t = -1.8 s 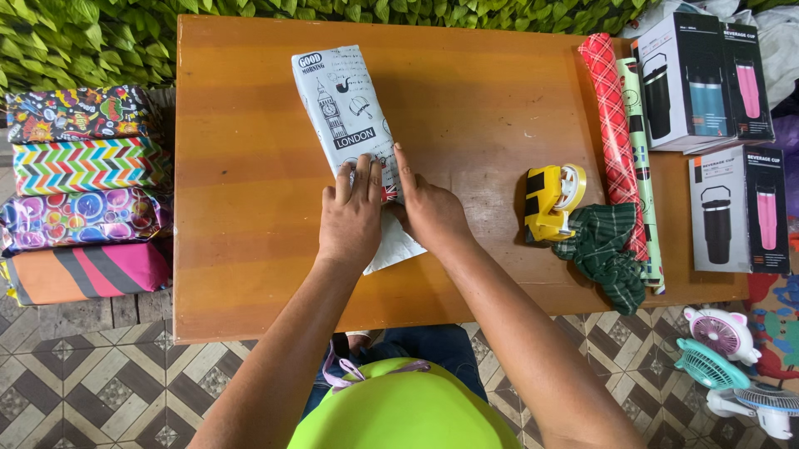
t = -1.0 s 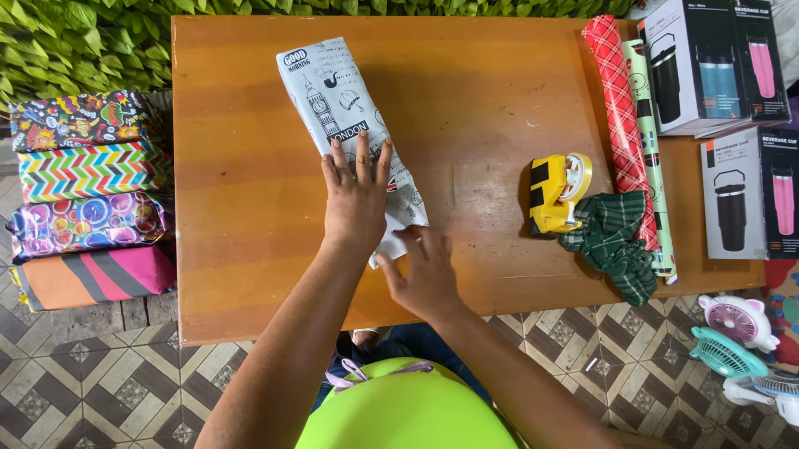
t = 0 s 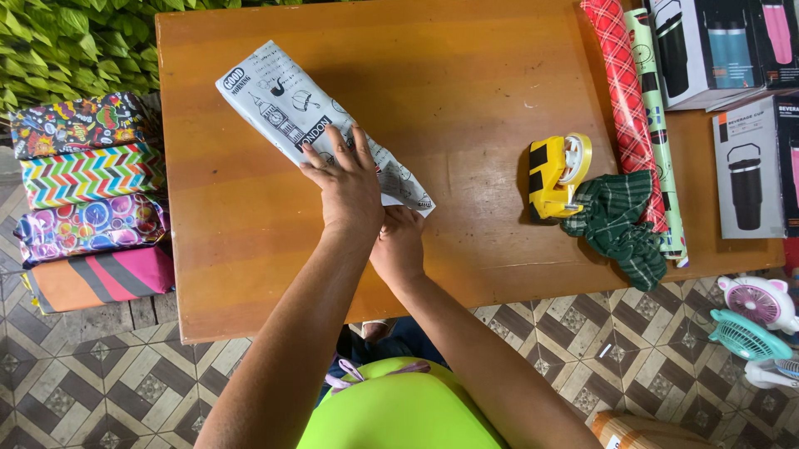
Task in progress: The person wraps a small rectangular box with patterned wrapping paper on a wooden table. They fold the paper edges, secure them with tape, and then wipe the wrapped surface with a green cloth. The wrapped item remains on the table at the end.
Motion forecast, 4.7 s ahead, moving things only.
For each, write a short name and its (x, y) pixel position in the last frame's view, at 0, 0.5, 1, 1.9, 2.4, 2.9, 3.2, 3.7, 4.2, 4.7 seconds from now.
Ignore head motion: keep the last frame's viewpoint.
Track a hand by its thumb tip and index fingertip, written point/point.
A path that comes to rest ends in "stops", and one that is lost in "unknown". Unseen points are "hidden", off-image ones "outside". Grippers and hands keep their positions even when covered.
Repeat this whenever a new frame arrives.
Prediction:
box wrapped in London-print paper: (310, 126) (309, 127) (308, 126) (278, 177) (280, 184) (276, 204) (274, 208) stops
left hand: (367, 198)/(349, 127) (364, 192)/(349, 130) (366, 188)/(348, 126) (365, 196)/(307, 157) (350, 198)/(301, 151) (362, 211)/(329, 176) (358, 217)/(331, 186) (366, 205)/(350, 192) (364, 193)/(353, 190) (363, 193)/(361, 177)
right hand: (362, 227)/(369, 224) (377, 233)/(375, 222) (380, 238)/(380, 231) (396, 229)/(387, 220) (394, 225)/(383, 221) (388, 250)/(371, 230) (384, 216)/(370, 204) (392, 202)/(386, 186) (390, 199)/(389, 189) (375, 198)/(369, 188)

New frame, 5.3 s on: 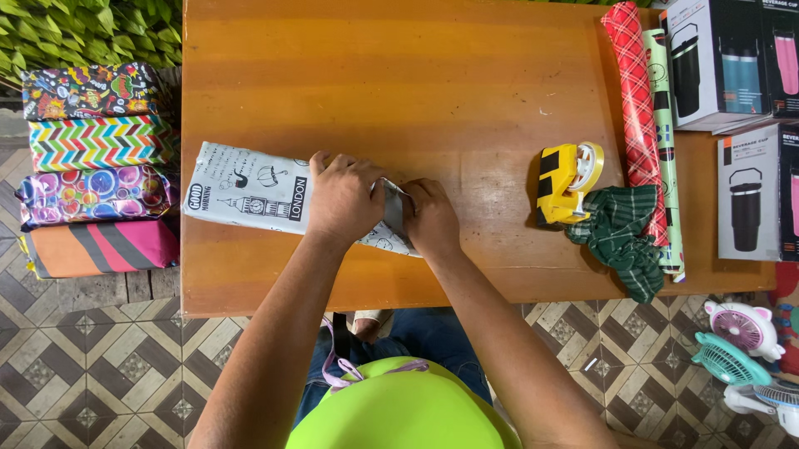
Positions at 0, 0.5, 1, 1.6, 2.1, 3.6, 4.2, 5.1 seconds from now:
box wrapped in London-print paper: (287, 195) (286, 195) (286, 194) (287, 193) (288, 194) (286, 197) (280, 203) (272, 232)
left hand: (378, 184)/(382, 180) (383, 180)/(377, 181) (377, 181)/(371, 185) (375, 186)/(375, 185) (372, 195)/(375, 192) (376, 205)/(374, 191) (390, 245)/(376, 230) (383, 226)/(355, 190)
right hand: (405, 200)/(401, 190) (398, 217)/(395, 199) (378, 221)/(376, 220) (370, 250)/(378, 215) (383, 248)/(380, 238) (387, 246)/(385, 227) (390, 243)/(384, 233) (381, 220)/(400, 208)

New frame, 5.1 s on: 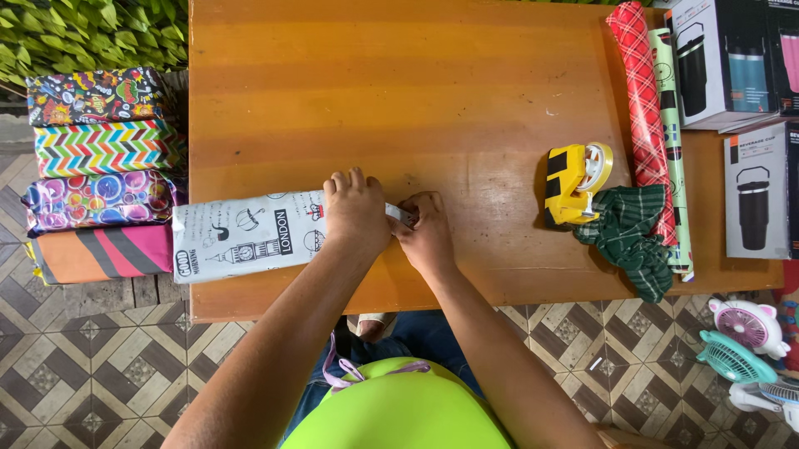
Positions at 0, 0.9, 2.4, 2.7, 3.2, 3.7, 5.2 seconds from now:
box wrapped in London-print paper: (277, 232) (271, 232) (272, 242) (265, 246) (292, 220) (304, 216) (316, 238)
left hand: (388, 225)/(359, 190) (370, 231)/(355, 213) (377, 242)/(359, 213) (372, 240)/(359, 209) (373, 199)/(377, 172) (387, 195)/(377, 173) (389, 226)/(369, 160)
right hand: (385, 219)/(405, 207) (372, 251)/(377, 239) (382, 226)/(397, 223) (376, 233)/(389, 234) (395, 197)/(395, 191) (414, 195)/(410, 182) (390, 220)/(398, 181)

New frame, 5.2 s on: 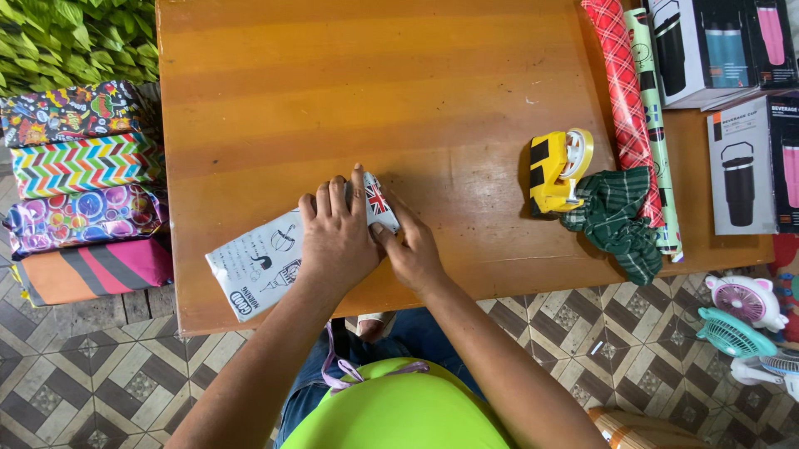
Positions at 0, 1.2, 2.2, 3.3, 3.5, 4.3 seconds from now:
box wrapped in London-print paper: (301, 247) (406, 139) (387, 170) (378, 170) (374, 169) (372, 169)
left hand: (374, 230)/(349, 167) (384, 200)/(345, 139) (352, 116)/(367, 116) (364, 138)/(351, 125) (358, 134)/(347, 125) (354, 134)/(342, 125)
right hand: (374, 225)/(379, 185) (444, 189)/(405, 154) (415, 112)/(413, 100) (568, 184)/(564, 192) (555, 180)/(555, 190) (585, 209)/(579, 211)

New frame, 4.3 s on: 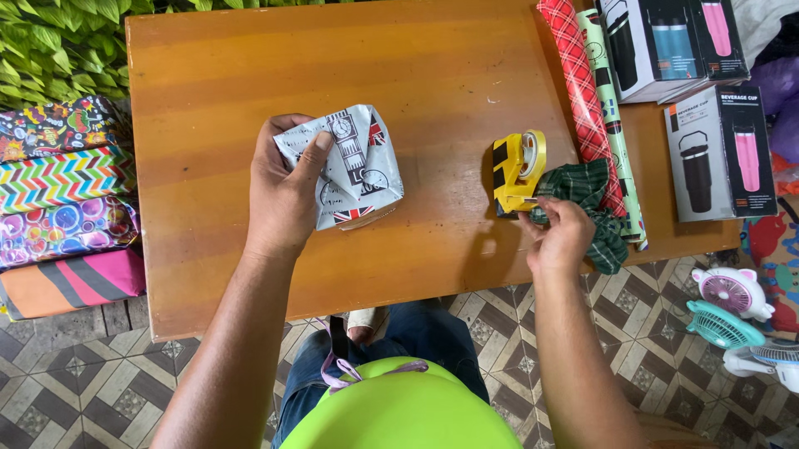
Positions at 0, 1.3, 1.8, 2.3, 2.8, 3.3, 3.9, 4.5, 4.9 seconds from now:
box wrapped in London-print paper: (345, 168) (346, 167) (344, 165) (369, 178) (406, 190) (413, 192) (415, 192) (411, 193) (395, 189)
left hand: (325, 135)/(313, 128) (328, 133)/(316, 127) (325, 130)/(313, 126) (345, 155)/(329, 155) (393, 178)/(364, 172) (398, 182)/(368, 172) (400, 184)/(371, 174) (396, 181)/(366, 172) (376, 171)/(350, 168)
right hand: (560, 200)/(553, 203) (523, 230)/(524, 236) (518, 230)/(519, 235) (493, 254)/(491, 251) (445, 225)/(448, 230) (446, 230)/(448, 239) (447, 222)/(452, 244) (441, 217)/(428, 223) (436, 238)/(427, 229)

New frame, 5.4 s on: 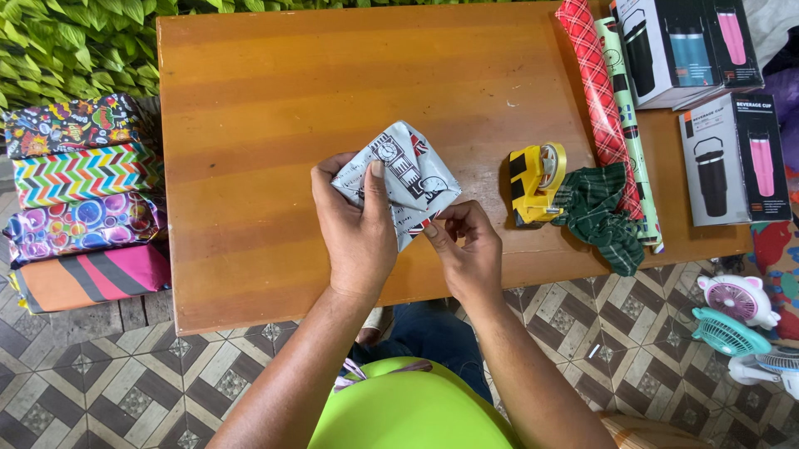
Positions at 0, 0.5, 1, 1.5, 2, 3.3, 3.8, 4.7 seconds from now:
box wrapped in London-print paper: (398, 182) (375, 180) (367, 197) (391, 214) (394, 232) (382, 232) (380, 237) (378, 245)
green plaid cloth: (601, 213) (601, 213) (601, 213) (601, 213) (584, 202) (409, 167) (395, 195) (391, 196)
left hand: (379, 166)/(359, 164) (348, 162)/(339, 159) (281, 189)/(294, 173) (326, 221)/(311, 201) (333, 237)/(309, 212) (324, 254)/(299, 238) (326, 259)/(297, 237) (339, 288)/(310, 260)
right hand: (425, 225)/(435, 220) (440, 213)/(444, 205) (452, 192)/(450, 184) (472, 233)/(483, 211) (561, 238)/(590, 217) (441, 177)/(443, 152) (399, 230)/(389, 201) (415, 233)/(423, 205)

